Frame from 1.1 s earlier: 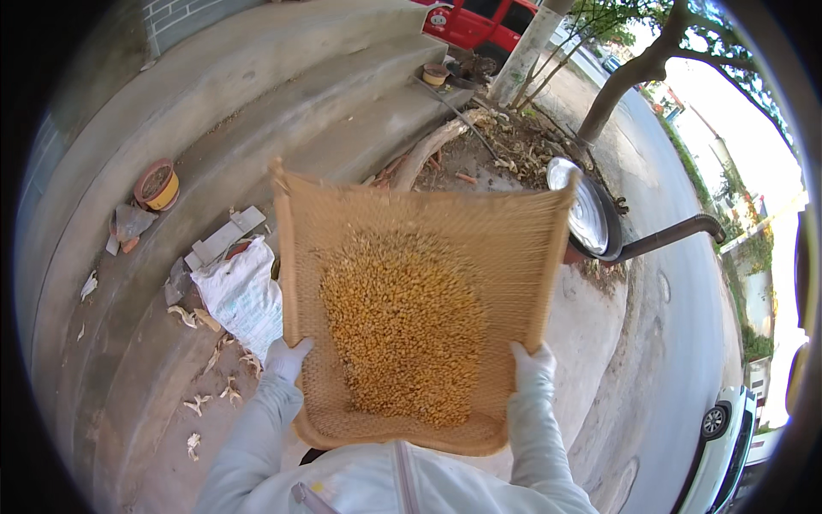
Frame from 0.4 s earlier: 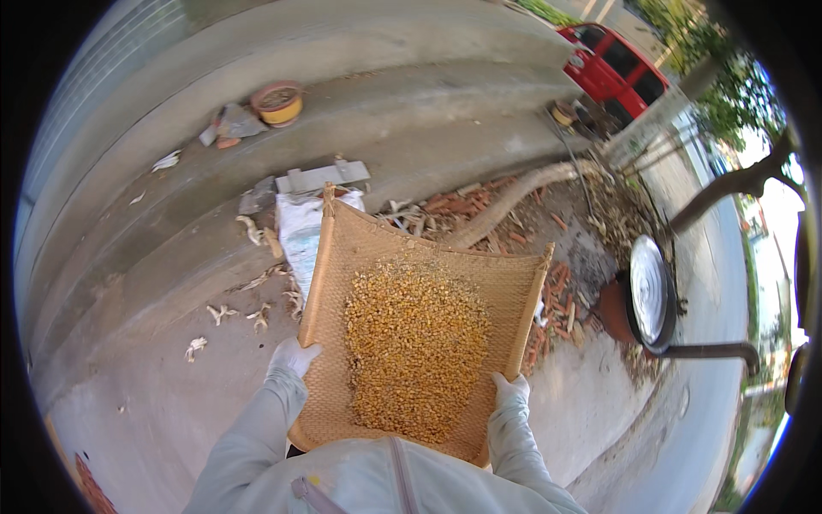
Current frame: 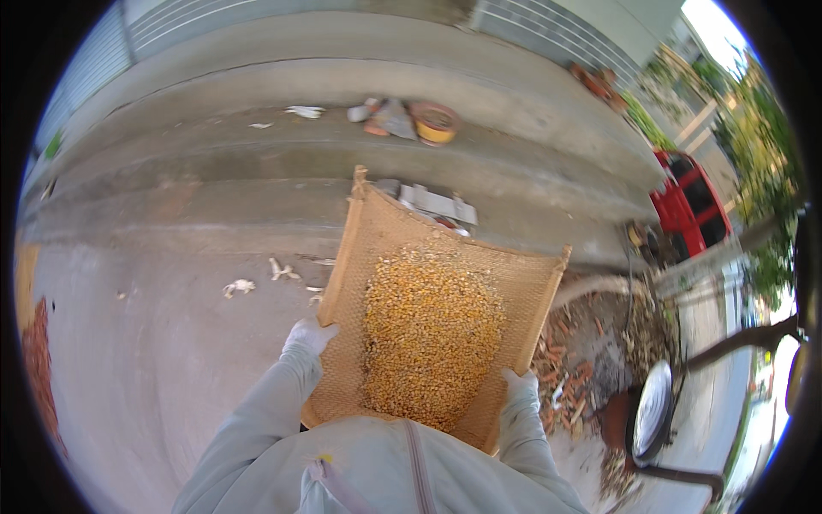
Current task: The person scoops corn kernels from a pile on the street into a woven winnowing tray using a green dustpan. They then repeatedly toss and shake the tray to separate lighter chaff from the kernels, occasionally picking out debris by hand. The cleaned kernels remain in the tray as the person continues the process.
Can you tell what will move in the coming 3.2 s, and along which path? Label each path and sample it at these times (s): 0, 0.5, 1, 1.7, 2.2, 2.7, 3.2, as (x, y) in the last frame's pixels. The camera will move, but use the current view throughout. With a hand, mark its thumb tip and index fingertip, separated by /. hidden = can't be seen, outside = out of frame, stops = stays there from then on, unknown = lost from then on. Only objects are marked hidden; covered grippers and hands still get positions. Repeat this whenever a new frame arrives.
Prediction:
woven winnowing tray with corn kernels: (426, 332) (371, 348) (187, 350) (97, 309) (57, 299) (44, 253) (35, 244)
left hand: (337, 330)/(319, 331) (284, 443)/(272, 435) (221, 496)/(232, 505) (87, 394)/(98, 410) (48, 359)/(55, 375) (30, 300)/(33, 311) unknown
right hand: (502, 370)/(508, 365) (495, 329)/(499, 305) (327, 279)/(336, 263) (147, 252)/(159, 237) (82, 248)/(91, 240) (68, 222)/(74, 216) (51, 215)/(57, 210)

